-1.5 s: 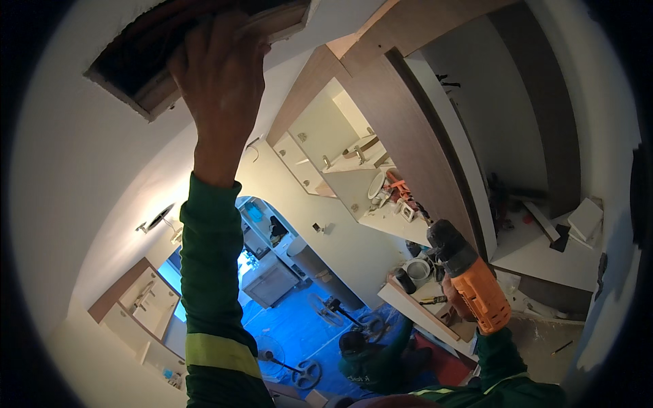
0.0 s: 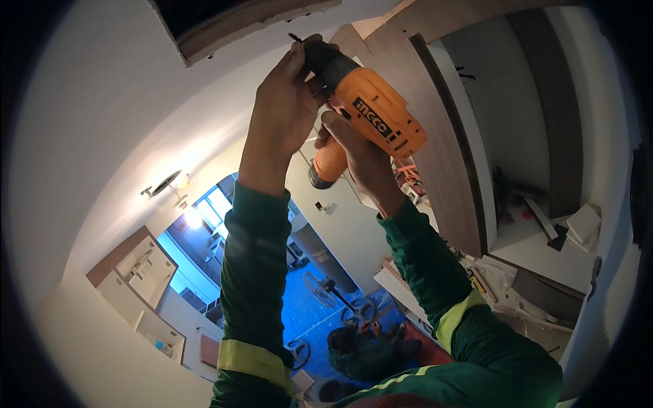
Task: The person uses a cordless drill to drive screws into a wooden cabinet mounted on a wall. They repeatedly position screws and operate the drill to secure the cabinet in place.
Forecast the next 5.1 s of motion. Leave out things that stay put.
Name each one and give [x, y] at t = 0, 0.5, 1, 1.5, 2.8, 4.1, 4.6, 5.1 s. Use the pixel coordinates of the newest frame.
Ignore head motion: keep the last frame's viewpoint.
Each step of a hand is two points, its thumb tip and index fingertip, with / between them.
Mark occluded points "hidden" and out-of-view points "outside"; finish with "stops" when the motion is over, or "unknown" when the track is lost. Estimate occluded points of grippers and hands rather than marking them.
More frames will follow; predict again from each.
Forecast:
orange and black cordless drill: [362, 102] [349, 96] [347, 97] [345, 98] [348, 107] [465, 218] [460, 215] [427, 196]
left hand: [292, 44]/[323, 43] [288, 30]/[305, 26] [287, 28]/[302, 27] [289, 28]/[304, 27] [283, 23]/[300, 24] [286, 26]/[300, 23] [280, 24]/[291, 26] [311, 80]/[321, 74]
right hand: [328, 119]/[326, 118] [315, 106]/[312, 100] [313, 107]/[307, 102] [311, 107]/[306, 102] [312, 114]/[312, 116] [438, 223]/[434, 220] [434, 223]/[430, 219] [399, 215]/[391, 199]

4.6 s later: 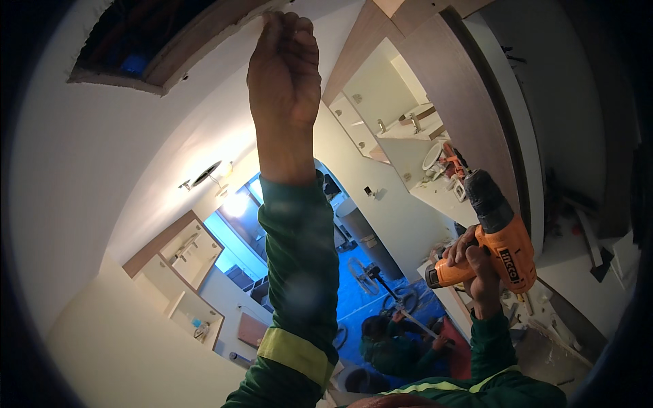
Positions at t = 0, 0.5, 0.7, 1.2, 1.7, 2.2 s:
orange and black cordless drill: [501, 242] [465, 216] [439, 202] [410, 218] [390, 231] [381, 234]
small metal screw: hidden [314, 66] [297, 107] [313, 156] [306, 151] [298, 145]
left hand: [266, 17]/[279, 17] [314, 78]/[328, 69] [302, 113]/[316, 106] [311, 162]/[324, 156] unknown
right hand: [470, 249]/[467, 241] [429, 237]/[424, 215] [407, 221]/[404, 195] [377, 237]/[375, 217] [360, 248]/[356, 233] [363, 231]/[351, 224]

